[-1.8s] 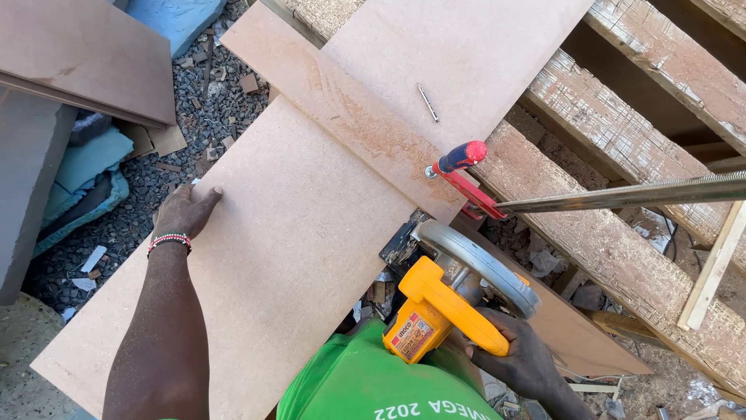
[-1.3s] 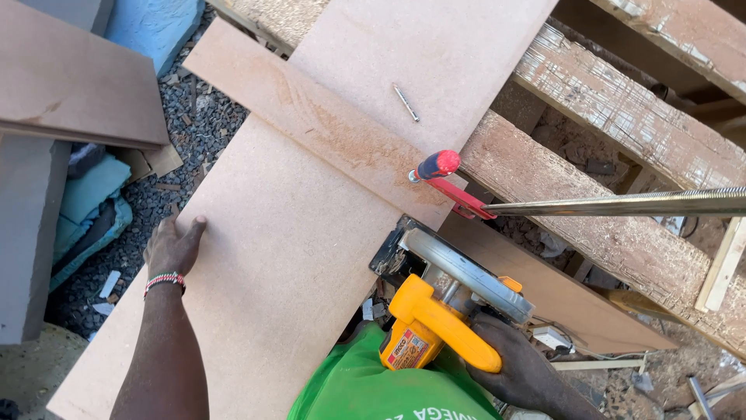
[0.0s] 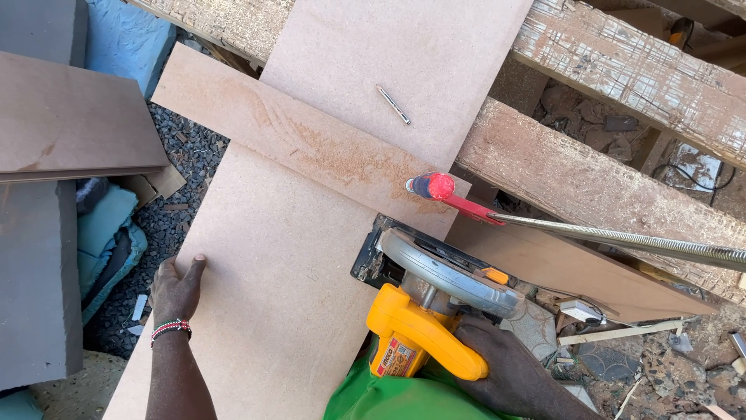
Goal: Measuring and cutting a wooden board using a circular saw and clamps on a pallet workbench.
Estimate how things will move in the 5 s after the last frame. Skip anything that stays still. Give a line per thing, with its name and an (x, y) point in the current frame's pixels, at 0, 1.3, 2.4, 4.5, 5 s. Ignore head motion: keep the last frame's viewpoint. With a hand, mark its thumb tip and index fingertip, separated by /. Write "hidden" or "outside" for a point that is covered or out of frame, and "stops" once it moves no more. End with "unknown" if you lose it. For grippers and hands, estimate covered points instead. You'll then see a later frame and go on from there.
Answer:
yellow circular saw: (422, 301) (318, 261) (205, 199) (691, 147) (670, 135)
short wide MDF panel: (262, 297) (246, 331) (270, 313) hidden (207, 353)
right hand: (445, 369)/(445, 345) (337, 306)/(343, 300) (190, 240)/(197, 222) (737, 179)/(740, 164) (691, 173)/(692, 148)

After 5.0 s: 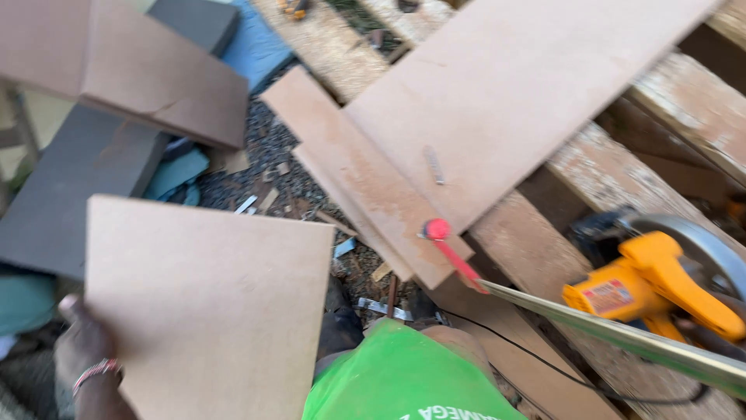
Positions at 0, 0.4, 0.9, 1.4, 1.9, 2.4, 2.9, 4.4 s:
red bar clamp with blue handle: (480, 283) (480, 283) (480, 283) hidden hidden hidden hidden (480, 264)
short wide MDF panel: (204, 309) (234, 286) (263, 234) (273, 150) (246, 90) (186, 84) stops
left hand: (62, 297)/(96, 343) (58, 231)/(98, 264) (116, 125)/(156, 160) (115, 119)/(153, 133) (129, 196)/(155, 216) (133, 198)/(154, 219) (170, 239)/(168, 255) (363, 201)/(317, 173)

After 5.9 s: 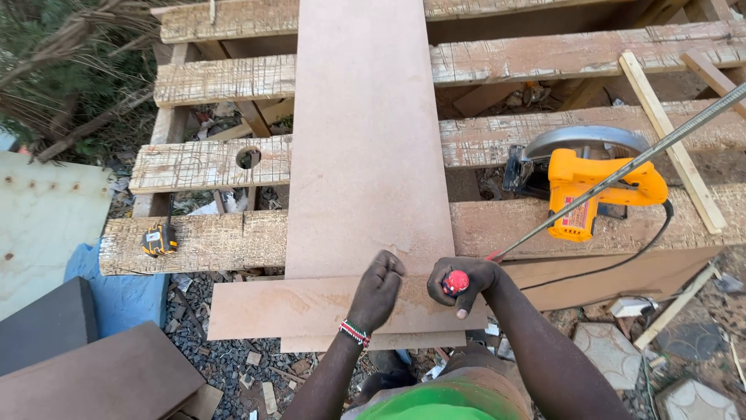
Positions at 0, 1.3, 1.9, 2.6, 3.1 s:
red bar clamp with blue handle: (495, 259) (509, 268) (723, 255) (745, 201) (725, 209)
left hand: (397, 277)/(407, 269) (460, 267)/(444, 293) (612, 272)/(585, 243) (496, 313)/(492, 312) (509, 308)/(505, 307)
right hand: (455, 325)/(453, 305) (494, 265)/(515, 275) (695, 237)/(708, 255) (740, 189)/(737, 204) (741, 178)/(734, 181)

